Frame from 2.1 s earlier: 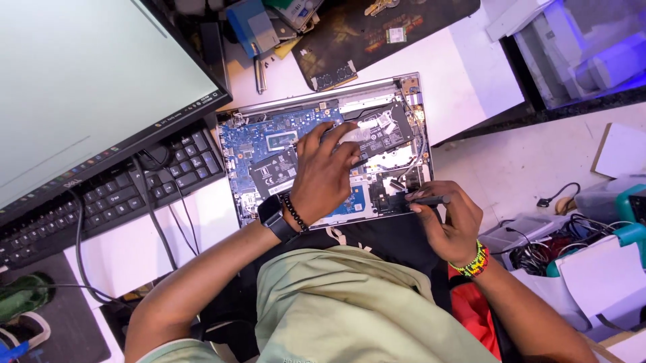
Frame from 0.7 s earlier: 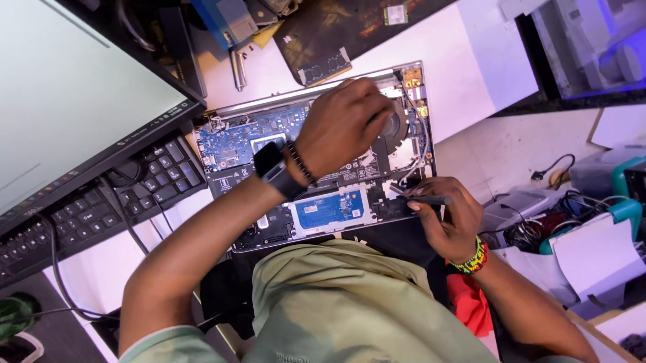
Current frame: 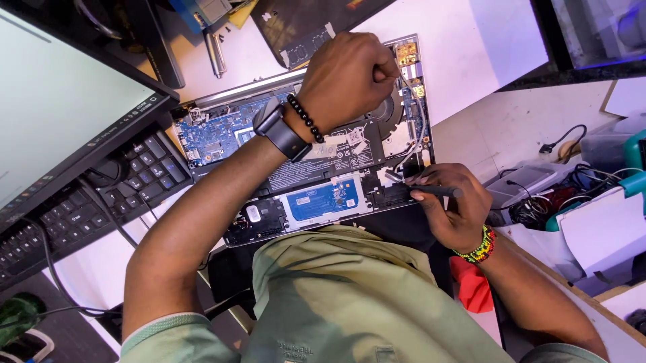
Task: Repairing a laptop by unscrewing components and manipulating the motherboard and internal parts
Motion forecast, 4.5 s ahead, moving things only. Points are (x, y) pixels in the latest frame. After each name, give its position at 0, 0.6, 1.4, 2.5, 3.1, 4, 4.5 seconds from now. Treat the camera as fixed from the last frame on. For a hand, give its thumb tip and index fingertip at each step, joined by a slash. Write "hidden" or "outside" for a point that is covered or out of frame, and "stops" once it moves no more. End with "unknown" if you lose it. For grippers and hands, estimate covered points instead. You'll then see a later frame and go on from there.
black precision screwdriver: (432, 189) (454, 176) (434, 49) (423, 51) (430, 44) (425, 37) (439, 46)
left hand: (384, 76)/(391, 82) (384, 84)/(389, 81) (361, 97)/(379, 83) (425, 54)/(425, 33) (408, 48)/(436, 20) (425, 80)/(386, 37) (392, 78)/(381, 76)
right hand: (416, 188)/(427, 186) (432, 175)/(442, 171) (409, 59)/(420, 46) (413, 68)/(419, 59) (407, 61)/(431, 74) (417, 54)/(410, 35) (426, 60)/(416, 49)

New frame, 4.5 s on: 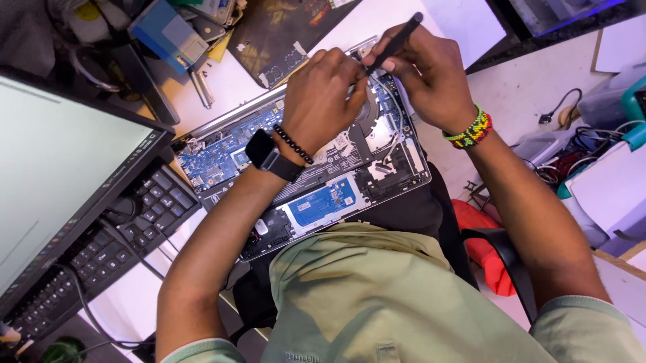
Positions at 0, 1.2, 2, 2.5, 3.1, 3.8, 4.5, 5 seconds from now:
black precision screwdriver: (393, 44) (432, 153) (427, 156) (434, 151) (441, 138) (441, 163) (433, 149) (456, 93)
tiny screw: hidden hidden hidden hidden hidden (373, 146) (373, 142) (373, 111)
left hand: (364, 80)/(355, 80) (219, 75)/(201, 63) (214, 70)/(212, 68) (337, 126)/(348, 118) (368, 140)/(369, 129) (364, 144)/(360, 132) (369, 144)/(363, 133) (374, 139)/(354, 83)
right hand: (383, 59)/(375, 51) (411, 155)/(418, 150) (406, 155)/(411, 150) (409, 153)/(417, 145) (419, 142)/(442, 132) (410, 159)/(440, 156) (407, 153)/(432, 144) (411, 99)/(430, 88)

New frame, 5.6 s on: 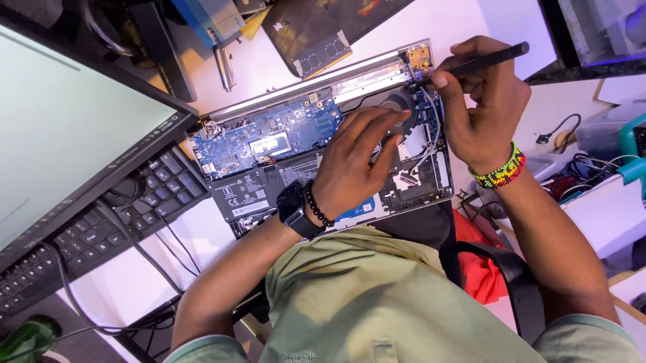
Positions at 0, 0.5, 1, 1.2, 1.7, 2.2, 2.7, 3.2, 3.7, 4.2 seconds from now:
black precision screwdriver: (474, 64) (472, 61) (473, 61) (473, 60) (474, 62) (470, 63) (464, 67) (445, 69) (439, 50) (457, 62)
left hand: (397, 137)/(406, 112) (395, 137)/(407, 117) (395, 137)/(407, 118) (395, 136)/(406, 118) (394, 137)/(406, 118) (394, 137)/(407, 117) (395, 136)/(407, 118) (395, 137)/(407, 118) (419, 100)/(422, 61) (435, 56)/(485, 46)
right hand: (439, 70)/(460, 50) (437, 66)/(459, 50) (439, 64)/(460, 49) (439, 64)/(459, 50) (440, 65)/(460, 54) (436, 66)/(456, 54) (431, 71)/(451, 56) (434, 69)/(421, 72) (404, 69)/(435, 64) (427, 73)/(466, 87)

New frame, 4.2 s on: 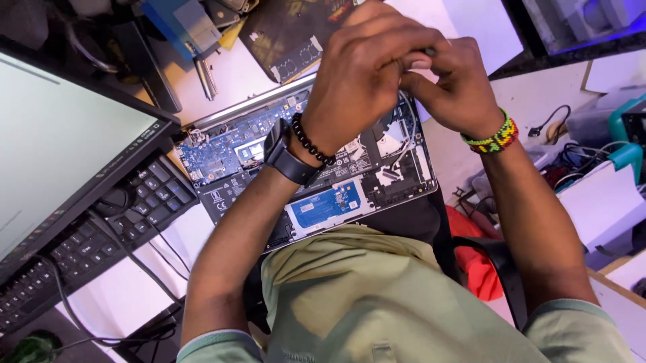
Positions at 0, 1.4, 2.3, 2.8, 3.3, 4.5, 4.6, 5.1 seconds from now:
black precision screwdriver: (420, 54) (409, 43) (392, 55) (403, 49) (401, 49) (404, 50) (410, 48) (397, 55)
left hand: (394, 49)/(436, 36) (392, 58)/(428, 12) (373, 53)/(419, 43) (383, 57)/(428, 43) (418, 63)/(419, 35) (399, 50)/(423, 42) (391, 54)/(433, 41) (414, 48)/(428, 49)
right hand: (398, 68)/(435, 79) (389, 54)/(414, 59) (384, 70)/(396, 63) (386, 57)/(410, 66) (396, 61)/(417, 67) (391, 58)/(400, 50) (393, 62)/(410, 60) (386, 67)/(408, 71)

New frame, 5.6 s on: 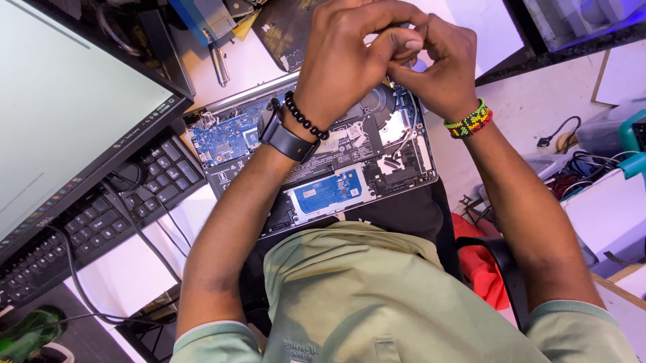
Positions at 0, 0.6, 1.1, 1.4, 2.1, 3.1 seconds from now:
black precision screwdriver: (409, 38) (406, 36) (410, 46) (405, 39) (434, 38) (409, 36)
left hand: (407, 29)/(420, 22) (389, 45)/(430, 21) (391, 44)/(433, 27) (386, 31)/(431, 1) (465, 73)/(438, 25) (368, 46)/(390, 24)
right hand: (392, 52)/(407, 45) (384, 61)/(400, 57) (394, 54)/(404, 50) (392, 63)/(416, 63) (396, 48)/(416, 50) (376, 53)/(409, 52)

